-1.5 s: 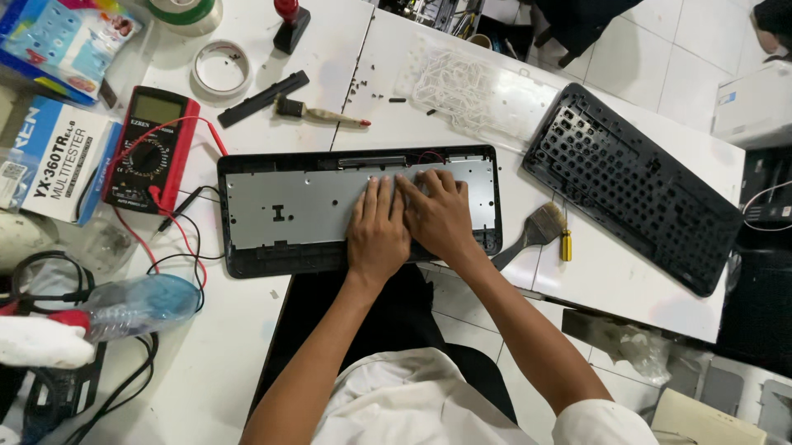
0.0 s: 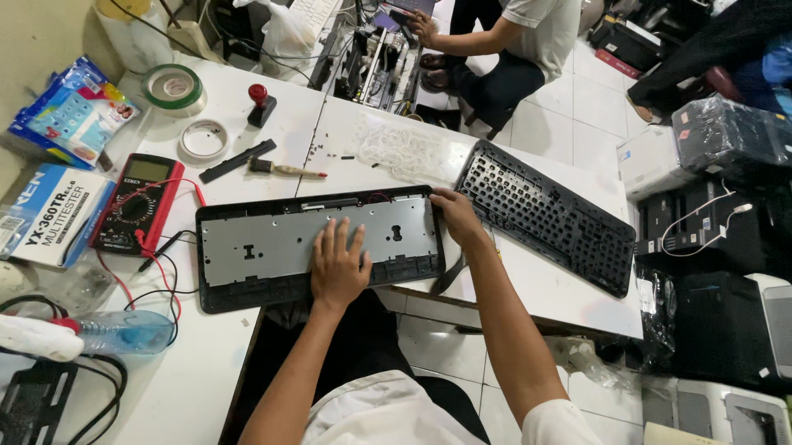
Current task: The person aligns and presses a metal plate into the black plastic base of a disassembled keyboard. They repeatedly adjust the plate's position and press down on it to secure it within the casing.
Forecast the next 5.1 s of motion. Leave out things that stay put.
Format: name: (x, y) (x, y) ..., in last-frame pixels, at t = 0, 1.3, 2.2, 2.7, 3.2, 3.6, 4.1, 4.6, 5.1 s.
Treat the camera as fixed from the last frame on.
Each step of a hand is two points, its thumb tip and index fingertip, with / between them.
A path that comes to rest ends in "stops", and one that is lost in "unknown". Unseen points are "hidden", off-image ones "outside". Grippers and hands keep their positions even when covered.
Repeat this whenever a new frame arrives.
silver metal plate: (319, 241) (325, 234) (328, 234) (327, 233) (333, 233) (334, 230) (334, 231) (328, 233) (326, 235)
black plastic keyboard base: (319, 248) (325, 241) (328, 240) (328, 240) (335, 238) (337, 234) (337, 237) (330, 239) (328, 240)
left hand: (365, 255)/(361, 230) (367, 251)/(369, 224) (368, 254)/(369, 226) (410, 240)/(407, 203) (432, 247)/(420, 203) (423, 234)/(417, 202) (413, 214)/(414, 203) (416, 208)/(410, 206) (413, 211)/(409, 209)
right hand: (430, 195)/(429, 188) (427, 205)/(434, 198) (424, 209)/(432, 203) (427, 213)/(435, 205) (421, 209)/(430, 200) (420, 209)/(428, 199) (421, 207)/(430, 198) (423, 211)/(431, 200) (416, 211)/(428, 205)

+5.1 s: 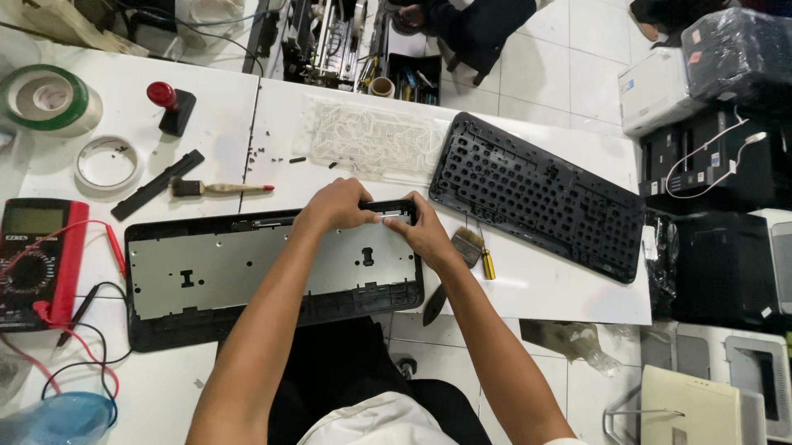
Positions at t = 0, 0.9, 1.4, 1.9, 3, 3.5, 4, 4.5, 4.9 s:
left hand: (377, 220)/(372, 214) (372, 213)/(374, 207) (370, 215)/(371, 209) (370, 214)/(373, 199) (242, 290)/(241, 267) (275, 269)/(281, 253) (286, 266)/(290, 248) (302, 275)/(321, 239) (349, 263)/(359, 236)
right hand: (380, 220)/(394, 210) (379, 221)/(386, 210) (377, 219)/(385, 209) (379, 219)/(388, 207) (354, 206)/(355, 200) (307, 238)/(301, 237) (324, 238)/(320, 236) (352, 240)/(357, 232) (368, 240)/(367, 226)

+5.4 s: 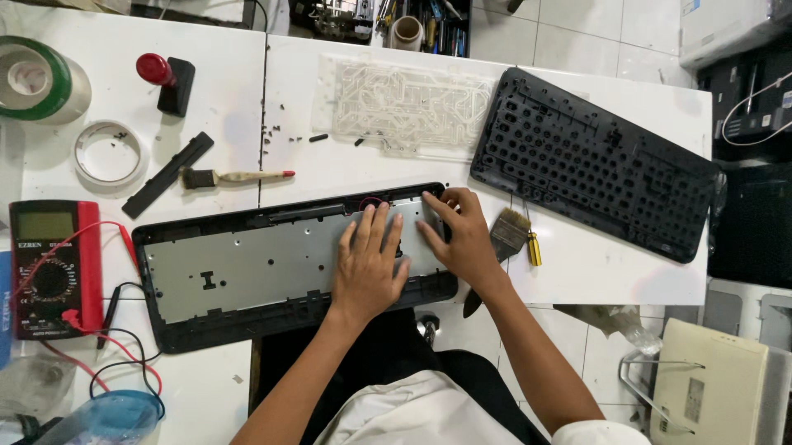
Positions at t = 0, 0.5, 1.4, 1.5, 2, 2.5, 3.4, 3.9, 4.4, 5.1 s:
left hand: (408, 261)/(401, 217) (417, 269)/(396, 215) (415, 258)/(387, 209) (416, 258)/(386, 209) (413, 259)/(389, 209) (417, 261)/(392, 211) (417, 265)/(391, 213) (417, 263)/(391, 211) (413, 262)/(393, 224) (413, 264)/(393, 223)
right hand: (421, 220)/(423, 194) (421, 220)/(429, 196) (416, 225)/(429, 195) (417, 228)/(431, 197) (416, 229)/(431, 201) (415, 230)/(435, 201) (447, 203)/(445, 182) (442, 205)/(441, 186) (438, 206)/(441, 191) (445, 173)/(444, 211)

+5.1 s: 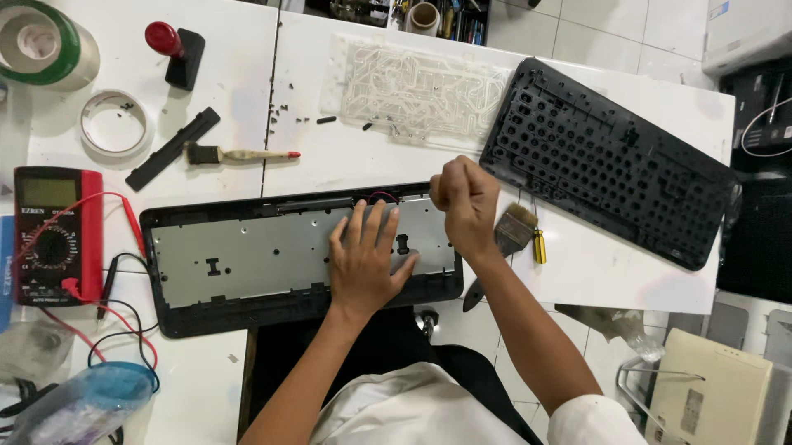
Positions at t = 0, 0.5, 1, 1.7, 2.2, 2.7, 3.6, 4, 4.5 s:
silver metal plate: (303, 252) (299, 255) (304, 268) (292, 301) (296, 330) (294, 351) stops
black plastic keyboard base: (304, 260) (304, 260) (304, 260) (304, 260) (310, 276) (303, 273) (300, 280) (293, 278) (288, 273)
left hand: (415, 255)/(397, 212) (416, 263)/(406, 189) (414, 272)/(411, 241) (404, 301)/(420, 295) (405, 335)/(418, 341) (392, 362)/(406, 368) (383, 384)/(406, 324) (374, 376)/(405, 322) (382, 383)/(405, 318)
right hand: (453, 162)/(450, 201) (432, 232)/(439, 195) (454, 245)/(454, 227) (476, 300)/(471, 295) (446, 244)/(447, 225) (426, 236)/(428, 218) (441, 236)/(434, 219) (437, 237)/(432, 216) (438, 235)/(440, 215)

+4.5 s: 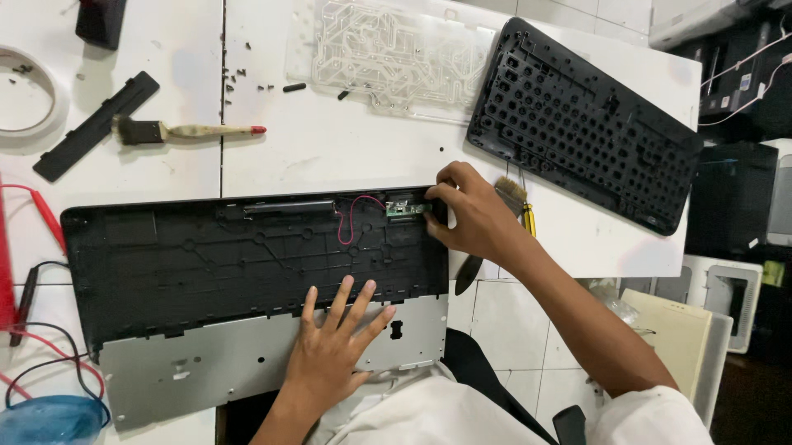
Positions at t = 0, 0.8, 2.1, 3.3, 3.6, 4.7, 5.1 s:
silver metal plate: (277, 355) (280, 352) (292, 332) (275, 257) (285, 261) (292, 248) (290, 258)
black plastic keyboard base: (260, 269) (268, 263) (268, 263) (285, 270) (293, 268) stops
left hand: (371, 377)/(395, 307) (367, 378)/(393, 306) (362, 368)/(384, 288) (392, 246)/(374, 216) (373, 302)/(385, 228) (379, 279)/(389, 211) (374, 290)/(388, 226)
right hand: (425, 215)/(427, 193) (389, 218)/(394, 203) (410, 201)/(415, 203) (420, 182)/(421, 171) (421, 182)/(420, 177) (427, 170)/(424, 165) (426, 170)/(424, 163)

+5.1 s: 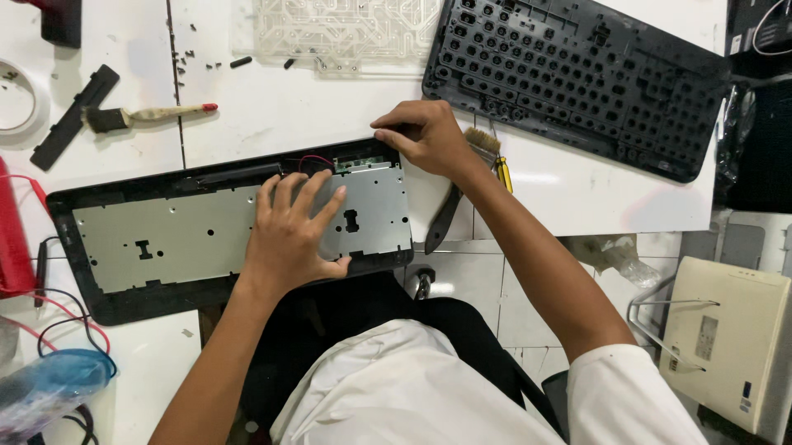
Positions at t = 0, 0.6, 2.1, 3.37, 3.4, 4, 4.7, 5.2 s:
silver metal plate: (247, 227) (246, 223) (213, 237) (161, 260) (161, 260) (174, 252) (198, 253) (245, 223)
black plastic keyboard base: (236, 232) (238, 231) (232, 232) (194, 250) (196, 249) (218, 238) (224, 250) (248, 228)
wide dark-handled paintbrush: (462, 185) (462, 185) (462, 185) (462, 185) (462, 185) (462, 185) (462, 185) (482, 184)
left hand: (340, 257)/(343, 192) (344, 251)/(340, 186) (62, 314)/outside (59, 308)/outside (63, 307)/outside (83, 299)/(25, 272) (154, 280)/(121, 265) (328, 187)/(323, 158)
right hand: (375, 132)/(371, 125) (376, 133)/(372, 128) (153, 294)/(62, 218) (123, 300)/(37, 222) (123, 301)/(37, 223) (141, 289)/(46, 220) (355, 196)/(353, 159) (467, 185)/(474, 173)

